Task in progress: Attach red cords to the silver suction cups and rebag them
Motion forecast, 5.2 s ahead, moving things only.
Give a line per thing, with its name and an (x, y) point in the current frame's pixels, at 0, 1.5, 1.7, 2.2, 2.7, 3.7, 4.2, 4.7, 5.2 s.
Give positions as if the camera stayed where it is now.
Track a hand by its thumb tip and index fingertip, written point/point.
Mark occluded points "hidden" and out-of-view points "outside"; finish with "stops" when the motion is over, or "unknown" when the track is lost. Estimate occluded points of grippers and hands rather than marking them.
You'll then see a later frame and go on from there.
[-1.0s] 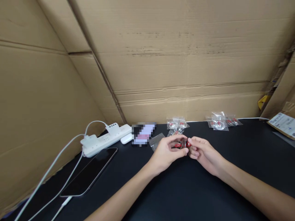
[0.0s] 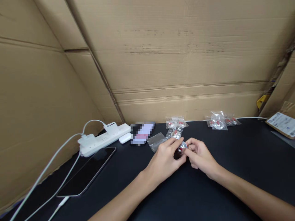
pair of silver cups with red cords: (183, 148) (183, 148) (182, 148) (183, 145) (183, 142) (190, 136) (191, 132) (191, 132) (187, 139)
clear zip bag: (156, 142) (156, 142) (156, 142) (163, 144) (171, 158) (177, 142) (176, 139) (176, 137) (182, 143)
left hand: (183, 154)/(187, 140) (184, 152)/(189, 141) (186, 152)/(188, 138) (161, 139)/(157, 137) (170, 146)/(167, 146) (177, 136)/(171, 137) (175, 132)/(168, 132) (171, 129)/(167, 130) (181, 140)/(181, 135)
right hand: (182, 149)/(186, 150) (186, 147)/(186, 153) (186, 147)/(188, 151) (187, 143)/(193, 148) (187, 139)/(194, 146) (194, 136)/(193, 139) (196, 132)/(196, 135) (196, 132)/(195, 135) (191, 137)/(191, 142)

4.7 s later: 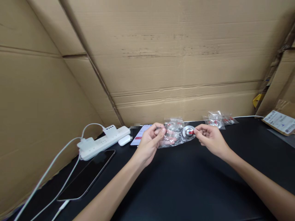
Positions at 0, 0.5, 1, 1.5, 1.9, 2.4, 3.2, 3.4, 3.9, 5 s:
pair of silver cups with red cords: (188, 133) (184, 138) (179, 147) (171, 143) (175, 152) (180, 148) (184, 150) (182, 151) (182, 150) (182, 156)
clear zip bag: (173, 137) (179, 143) (180, 146) (175, 141) (180, 147) (181, 143) (185, 148) (184, 148) (184, 147) (183, 153)
left hand: (169, 130)/(165, 131) (178, 141)/(178, 135) (182, 146)/(181, 138) (175, 137)/(170, 134) (180, 141)/(177, 135) (182, 144)/(179, 144) (177, 137)/(179, 139) (178, 139)/(179, 134) (176, 137)/(180, 139) (181, 143)/(181, 148)
right hand: (193, 132)/(193, 135) (189, 137)/(189, 142) (187, 141)/(185, 146) (181, 150)/(178, 137) (182, 146)/(180, 145) (188, 137)/(190, 130) (190, 135)/(189, 136) (190, 134)/(187, 130) (191, 133)/(188, 133) (184, 142)/(184, 145)

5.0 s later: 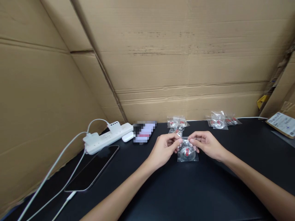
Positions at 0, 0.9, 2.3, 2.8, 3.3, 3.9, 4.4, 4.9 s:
pair of silver cups with red cords: (188, 153) (189, 158) (228, 118) stops
clear zip bag: (188, 150) (190, 156) (227, 117) stops
clear zip bag: (176, 131) (176, 131) (176, 131) (175, 134) (180, 135) (181, 140) (180, 138) (180, 142)
silver suction cup: hidden (177, 134) (177, 134) (176, 135) (178, 139) (177, 144) (177, 140) (180, 144)
silver suction cup: hidden hidden hidden (177, 135) (178, 139) (178, 144) (178, 140) (182, 144)
left hand: (185, 141)/(184, 146) (183, 146)/(182, 153) (185, 140)/(184, 143) (174, 136)/(175, 138) (179, 144)/(181, 134) (180, 141)/(181, 134) (180, 136)/(174, 126) (181, 139)/(177, 126)
right hand: (188, 140)/(187, 143) (192, 148)/(194, 151) (231, 116)/(234, 119) (215, 120)/(215, 115) (184, 144)/(178, 138) (187, 137)/(187, 140) (189, 135)/(185, 136) (184, 144)/(183, 145)

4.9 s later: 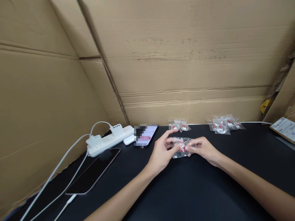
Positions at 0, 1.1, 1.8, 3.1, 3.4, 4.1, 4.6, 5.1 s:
clear zip bag: (182, 147) (171, 140) (163, 142) stops
silver suction cup: (181, 149) hidden (176, 143) (181, 149) (178, 149) (179, 151) (182, 151) (181, 151)
silver suction cup: (183, 149) (187, 144) (195, 146) (193, 145) (193, 143) (194, 145) (189, 148) (190, 149)
red cord loop: hidden (188, 143) (195, 146) (191, 145) (187, 157) (189, 160) stops
left hand: (183, 144)/(179, 131) (177, 141)/(179, 132) (182, 139)/(184, 137) (186, 146)/(187, 142) (182, 149)/(185, 143) (180, 149)/(184, 144) (182, 150)/(189, 146) (186, 155)/(194, 150)
right hand: (186, 149)/(185, 151) (189, 140)/(190, 143) (196, 140)/(197, 143) (194, 146)/(195, 150) (193, 156)/(195, 159) (195, 146)/(193, 148) (190, 149)/(190, 151) (192, 145)/(191, 148)

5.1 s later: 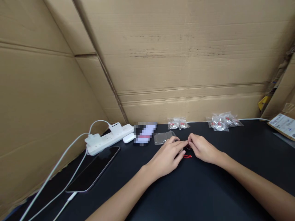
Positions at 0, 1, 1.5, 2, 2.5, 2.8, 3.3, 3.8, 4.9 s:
silver suction cup: (180, 148) (180, 148) (180, 148) (180, 148) (175, 144) (176, 145) (179, 143) (183, 147) (181, 145)
silver suction cup: (189, 146) (187, 145) (187, 145) (187, 144) (192, 139) (190, 140) (186, 145) (186, 146) (184, 145)
left hand: (185, 152)/(193, 146) (180, 148)/(185, 145) (180, 148)/(184, 145) (180, 148)/(182, 144) (179, 141)/(177, 142) (182, 141)/(179, 146) (183, 138)/(183, 146) (188, 147)/(187, 152) (186, 143)/(187, 147)
right hand: (190, 142)/(190, 145) (192, 151)/(189, 154) (189, 151)/(189, 154) (190, 142)/(190, 140) (190, 137)/(191, 138) (187, 139)/(189, 143) (184, 142)/(191, 150) (183, 145)/(193, 152) (181, 149)/(180, 150)

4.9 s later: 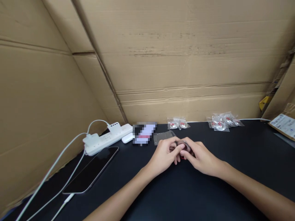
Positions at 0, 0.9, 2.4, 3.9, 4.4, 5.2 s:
silver suction cup: (181, 146) (178, 139) (176, 142) (185, 144) (187, 146) (182, 147)
silver suction cup: (183, 145) (198, 133) hidden hidden hidden hidden
red cord loop: (187, 155) (187, 155) (187, 141) (186, 144) (188, 146) (188, 147)
left hand: (186, 144)/(187, 147) (175, 140)/(175, 144) (179, 140)/(175, 141) (188, 144)/(193, 146) (191, 149)/(191, 146) (185, 146)/(185, 144)
right hand: (181, 151)/(180, 151) (196, 132)/(196, 134) (188, 142)/(186, 141) (189, 144)/(188, 148) (189, 146)/(188, 151) (185, 149)/(185, 143)

